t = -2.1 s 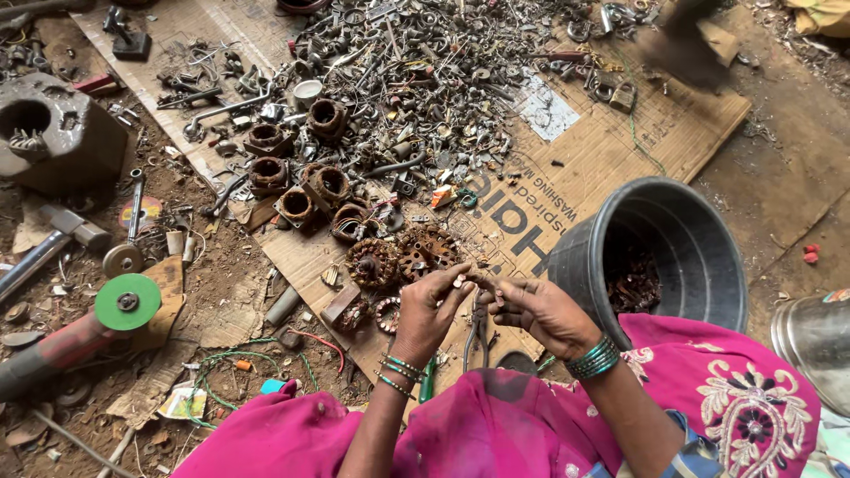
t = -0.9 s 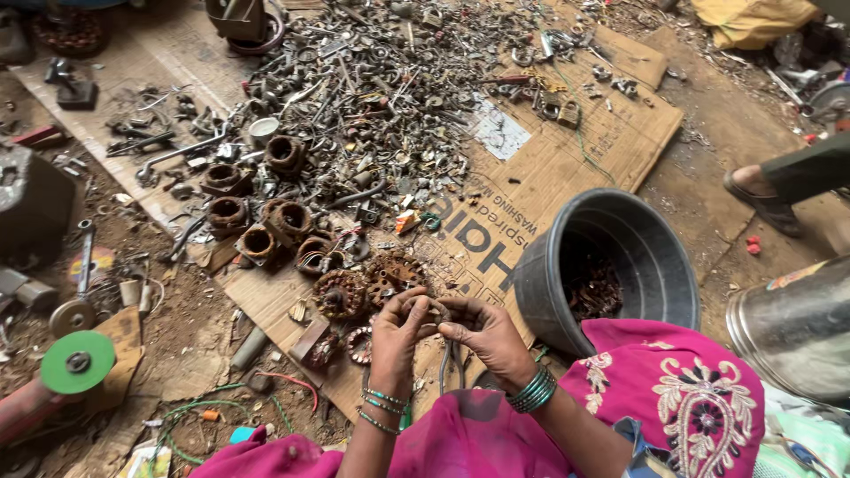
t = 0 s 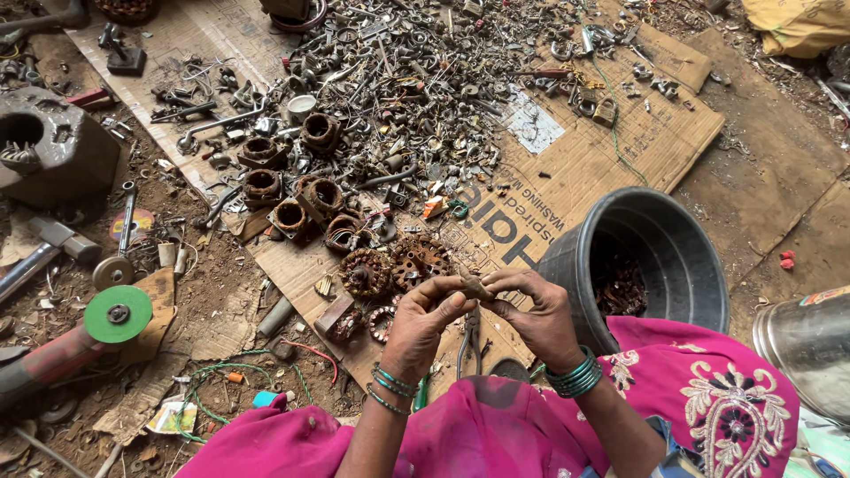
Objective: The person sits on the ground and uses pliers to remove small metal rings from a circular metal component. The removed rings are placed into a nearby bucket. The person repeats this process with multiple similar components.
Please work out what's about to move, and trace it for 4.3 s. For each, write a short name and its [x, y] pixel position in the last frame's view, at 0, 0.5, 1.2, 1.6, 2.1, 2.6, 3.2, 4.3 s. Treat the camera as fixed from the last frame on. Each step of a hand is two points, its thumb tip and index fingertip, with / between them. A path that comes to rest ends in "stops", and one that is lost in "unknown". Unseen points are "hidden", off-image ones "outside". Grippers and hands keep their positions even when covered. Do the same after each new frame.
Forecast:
metal pliers: [470, 339] [470, 339] [470, 339] [470, 339] [470, 339] [470, 339] [470, 339] [390, 335]
small brown wire ring: [475, 288] [475, 285] [482, 289] [478, 290] [489, 296] [477, 286] [379, 281] [354, 311]
left hand: [459, 299]/[464, 283] [471, 300]/[472, 289] [482, 313]/[473, 276] [484, 310]/[469, 263] [484, 298]/[482, 278] [470, 289]/[459, 295] [366, 284]/[366, 282] [339, 310]/[330, 317]
right hand: [488, 307]/[489, 291] [485, 302]/[483, 286] [508, 287]/[493, 284] [511, 287]/[495, 279] [502, 290]/[490, 311] [498, 295]/[487, 298] [455, 290]/[481, 286] [400, 351]/[398, 344]

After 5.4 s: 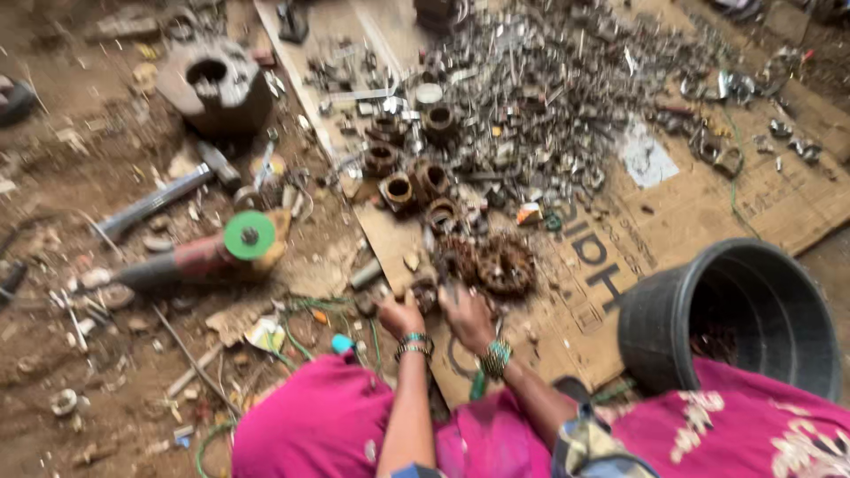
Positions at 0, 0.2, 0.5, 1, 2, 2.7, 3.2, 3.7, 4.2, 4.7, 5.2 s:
metal pliers: [450, 288] [499, 247] [434, 289] [546, 316] [534, 332] stops
small brown wire ring: [421, 289] [421, 291] [416, 293] [448, 277] [493, 281] [493, 274] [500, 278] stops
left hand: [410, 285]/[397, 285] [410, 288]/[401, 290] [407, 284]/[396, 283] [445, 271]/[440, 266] [490, 287]/[490, 281] [458, 263]/[470, 270] [479, 277]/[482, 271] [487, 280]/[484, 268] [493, 281]/[493, 270] [494, 284]/[494, 280] [489, 275]/[489, 285]
right hand: [436, 285]/[437, 287] [475, 272]/[473, 252] [425, 302]/[435, 292] [515, 311]/[535, 325] [502, 278]/[499, 272] [522, 279]/[514, 273] [516, 286]/[509, 285] [523, 279]/[519, 274] [515, 278]/[512, 267] [525, 279]/[519, 274] [523, 285]/[514, 285]

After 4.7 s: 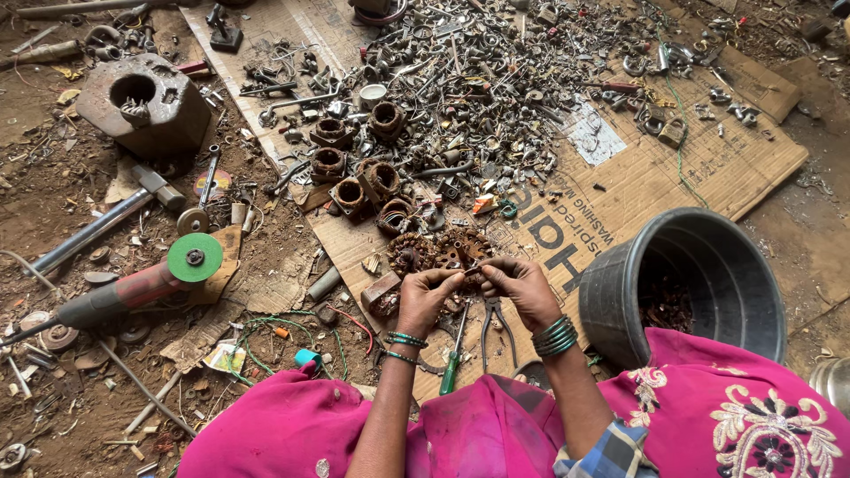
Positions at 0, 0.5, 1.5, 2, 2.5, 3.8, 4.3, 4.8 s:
left hand: [459, 277]/[459, 273] [453, 269]/[455, 279] [447, 268]/[454, 274] [465, 277]/[464, 268] [463, 279]/[465, 266] [454, 271]/[457, 266] [440, 263]/[445, 258] [465, 278]/[466, 274]
right hand: [488, 269]/[482, 265] [486, 275]/[478, 276] [485, 269]/[476, 261] [475, 274]/[473, 265] [489, 272]/[481, 266] [468, 274]/[466, 268] [474, 272]/[470, 262] [474, 267]/[473, 260]

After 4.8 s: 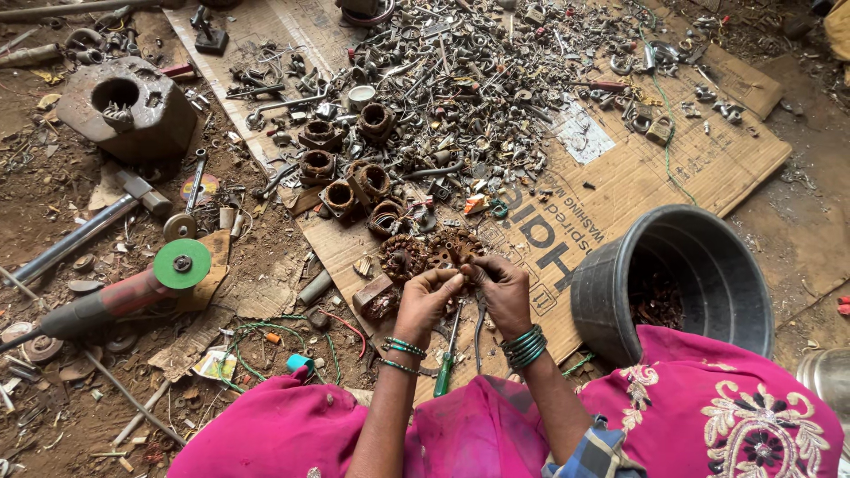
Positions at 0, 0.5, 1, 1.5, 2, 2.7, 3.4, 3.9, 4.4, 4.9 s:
small brown wire ring: [466, 268] [455, 258] [461, 274] [464, 268] [470, 272] [466, 268] [696, 249] hidden hidden hidden
small brown wire ring: hidden hidden hidden hidden hidden hidden [436, 294] [422, 282] [430, 284] [383, 292]
left hand: [458, 279]/[459, 275] [436, 268]/[435, 270] [448, 281]/[452, 289] [442, 268]/[437, 261] [462, 278]/[463, 283] [458, 273]/[456, 271] [437, 287]/[436, 277] [407, 272]/[410, 258] [416, 288]/[416, 283] [380, 289]/[375, 293]
right hand: [466, 268]/[466, 261] [477, 267]/[476, 263] [471, 273]/[464, 249] [486, 260]/[482, 258] [487, 264]/[473, 258] [479, 265]/[481, 265] [683, 236]/[702, 229] [441, 276]/[432, 274] [449, 273]/[448, 268] [468, 336]/[506, 308]

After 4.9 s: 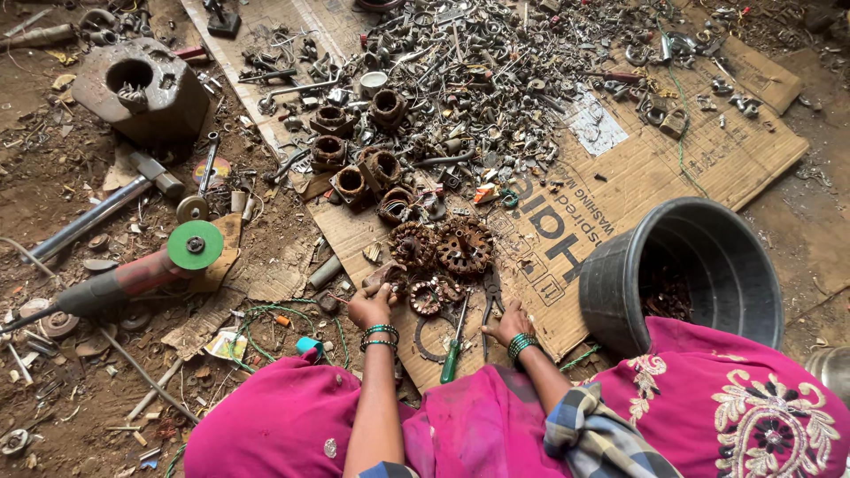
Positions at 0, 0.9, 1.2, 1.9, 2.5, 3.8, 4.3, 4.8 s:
metal pliers: [493, 303] [528, 289] [540, 275] [409, 287] [403, 262] [414, 279] [417, 266] [426, 289]
right hand: [474, 325]/[512, 298] [528, 267]/[517, 275] [522, 254]/[518, 259] [405, 298]/[420, 301] [407, 289]/[413, 270] [420, 301]/[416, 294] [422, 287]/[418, 270] [437, 312]/[452, 320]

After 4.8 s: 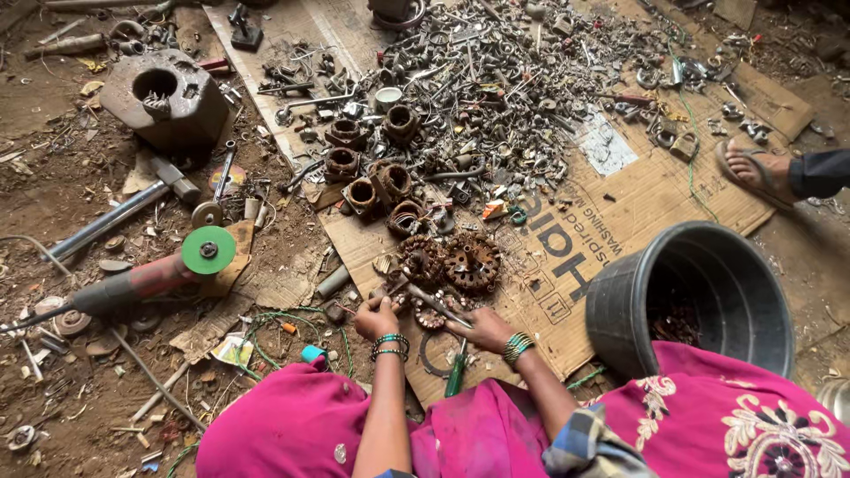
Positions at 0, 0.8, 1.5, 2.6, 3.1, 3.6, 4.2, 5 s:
metal pliers: [432, 303] [451, 349] stops
small brown wire ring: [396, 291] [396, 283] [448, 281] [458, 273] [449, 273] [446, 279] [442, 268] [395, 294]
left hand: [385, 285]/[383, 287] [385, 286]/[382, 276] [447, 270]/[439, 261] [389, 266]/[387, 254] [440, 263]/[436, 262] [423, 258]/[428, 262] [418, 259]/[423, 261] [393, 290]/[394, 296]
right hand: [441, 326]/[456, 334] [392, 277]/[399, 245] [454, 278]/[447, 281] [470, 268]/[465, 269] [460, 279]/[459, 274] [462, 273]/[456, 272] [468, 264]/[460, 265] [452, 382]/[473, 355]

